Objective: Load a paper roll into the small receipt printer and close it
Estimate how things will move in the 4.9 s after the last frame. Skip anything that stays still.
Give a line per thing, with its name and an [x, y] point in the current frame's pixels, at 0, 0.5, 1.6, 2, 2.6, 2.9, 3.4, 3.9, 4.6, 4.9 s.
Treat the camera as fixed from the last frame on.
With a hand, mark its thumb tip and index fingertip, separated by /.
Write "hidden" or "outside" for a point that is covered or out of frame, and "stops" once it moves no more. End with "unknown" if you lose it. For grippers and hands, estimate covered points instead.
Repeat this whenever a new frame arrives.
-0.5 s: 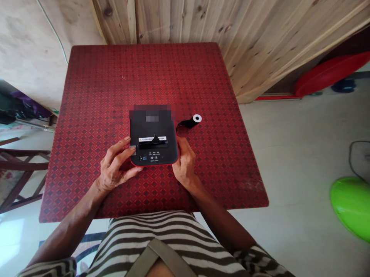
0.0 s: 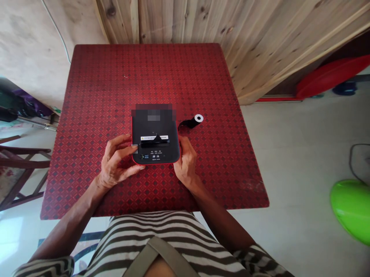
dark paper roll with white ends: hidden [152, 134] [208, 143] [186, 162] stops
dark paper roll with white ends: [197, 120] [197, 120] [197, 120] [197, 120] [197, 120] [251, 147] [151, 129] [153, 131] stops
left hand: [143, 165]/[137, 147] [144, 165]/[137, 147] [143, 165]/[138, 146] [144, 164]/[138, 145] [145, 165]/[138, 146] [145, 165]/[138, 145] [144, 166]/[139, 146] [145, 166]/[136, 145] [130, 152]/[129, 124] [143, 100]/[141, 73]
right hand: [177, 145]/[170, 139] [181, 142]/[175, 135] [197, 154]/[198, 139] [186, 165]/[184, 157] [191, 126]/[193, 116] [239, 162]/[221, 135] [154, 132]/[151, 132] [154, 130]/[152, 132] [155, 154]/[152, 152] [162, 154]/[152, 155]

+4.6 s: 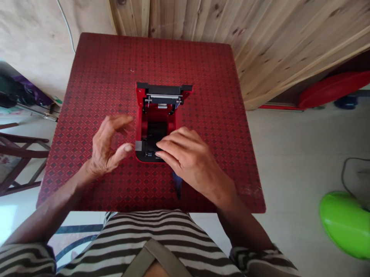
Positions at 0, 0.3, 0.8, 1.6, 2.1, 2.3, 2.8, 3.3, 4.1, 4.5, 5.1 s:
dark paper roll with white ends: [157, 130] [157, 129] hidden hidden hidden hidden hidden [157, 131] [155, 127] [203, 106] [193, 112]
left hand: [133, 148]/[134, 119] [152, 94]/[151, 65] [149, 159]/[155, 130] [149, 172]/[158, 133] [143, 162]/[140, 147] [144, 162]/[139, 145] [146, 161]/[142, 145] [146, 161]/[139, 145] [144, 162]/[139, 144] stops
right hand: [158, 152]/[155, 149] [166, 153]/[155, 153] [168, 154]/[159, 151] [165, 152]/[160, 150] [183, 141]/[177, 137] [182, 141]/[176, 139] [182, 142]/[176, 139] [181, 143]/[176, 140] [156, 127]/[152, 128] [192, 116]/[196, 105] [190, 120]/[196, 110]

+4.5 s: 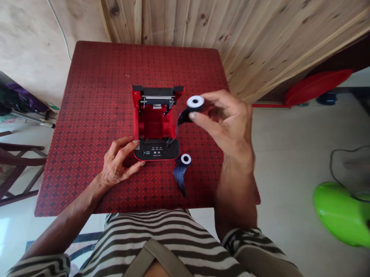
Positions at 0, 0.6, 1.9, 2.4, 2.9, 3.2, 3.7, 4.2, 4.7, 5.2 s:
dark paper roll with white ends: [185, 159] [185, 159] [153, 130] [152, 135] [155, 131] hidden hidden hidden hidden hidden
dark paper roll with white ends: [194, 105] [186, 112] stops
left hand: [143, 161]/[137, 142] [143, 160]/[137, 141] [144, 162]/[137, 142] [141, 165]/[136, 141] [148, 96]/[148, 73] [151, 156]/[156, 124] [150, 172]/[155, 135] [149, 166]/[146, 136] [145, 161]/[139, 142] [143, 162]/[138, 142]
right hand: [185, 115]/[188, 105] [185, 120]/[190, 110] [154, 128]/[149, 128] [158, 133]/[144, 132] [158, 145]/[157, 150] [162, 147]/[153, 149] [163, 149]/[153, 148] [177, 144]/[175, 131] [180, 142]/[172, 136] [180, 145]/[171, 137]

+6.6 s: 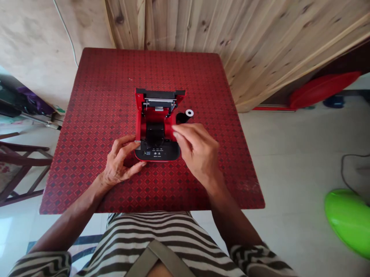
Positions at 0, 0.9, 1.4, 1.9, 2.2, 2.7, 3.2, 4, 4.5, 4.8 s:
dark paper roll with white ends: [155, 131] [192, 136] [176, 169] stops
dark paper roll with white ends: [188, 115] [188, 115] [188, 115] [188, 115] [232, 120] [153, 128] [155, 129] [156, 132] hidden hidden
left hand: [145, 162]/[139, 143] [145, 162]/[139, 140] [145, 160]/[139, 139] [145, 161]/[139, 140] [146, 162]/[139, 140] [145, 163]/[140, 140] [145, 163]/[140, 140] [144, 114]/[139, 79] [150, 157]/[154, 126] [150, 171]/[156, 134]
right hand: [175, 134]/[168, 132] [185, 146]/[187, 134] [175, 175]/[172, 165] [182, 121]/[184, 110] [222, 133]/[215, 116] [157, 133]/[153, 131] [155, 129]/[153, 130] [160, 142]/[152, 144] [166, 149]/[156, 148] [167, 150]/[158, 146]

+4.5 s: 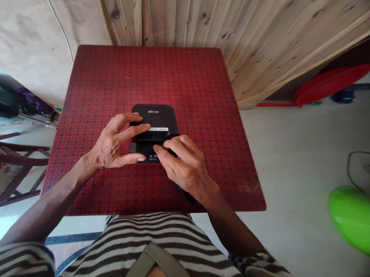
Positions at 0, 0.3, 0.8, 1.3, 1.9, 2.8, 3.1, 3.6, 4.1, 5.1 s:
dark paper roll with white ends: hidden hidden hidden hidden hidden [150, 133] [151, 129] [176, 125] [194, 124] [193, 126]
left hand: [144, 160]/[149, 128] [146, 174]/[151, 136] [147, 171]/[148, 136] [142, 164]/[135, 145] [143, 164]/[136, 146] [142, 164]/[135, 145] stops
right hand: [161, 152]/[152, 150] [163, 153]/[154, 149] [170, 148]/[165, 141] [174, 134]/[168, 136] [174, 135]/[168, 135] [161, 132]/[156, 131] [151, 125]/[147, 130] [175, 131]/[174, 121] [188, 127]/[192, 123] [173, 175]/[167, 168]

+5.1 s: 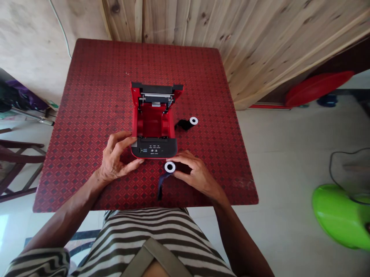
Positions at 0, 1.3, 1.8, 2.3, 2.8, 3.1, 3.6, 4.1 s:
dark paper roll with white ends: [169, 167] [152, 130] [149, 130] [153, 130] hidden hidden hidden hidden
left hand: [143, 159]/[136, 138] [143, 160]/[136, 138] [138, 161]/[132, 134] [149, 102]/[151, 77] [152, 168]/[156, 131] [153, 167]/[157, 131] [151, 167]/[146, 130] [141, 159]/[137, 142]
right hand: [172, 170]/[167, 163] [155, 127]/[153, 129] [153, 141]/[145, 137] [159, 140]/[153, 144] [158, 150]/[150, 145] [160, 150]/[155, 144] [181, 150]/[178, 143] [178, 149]/[170, 144]

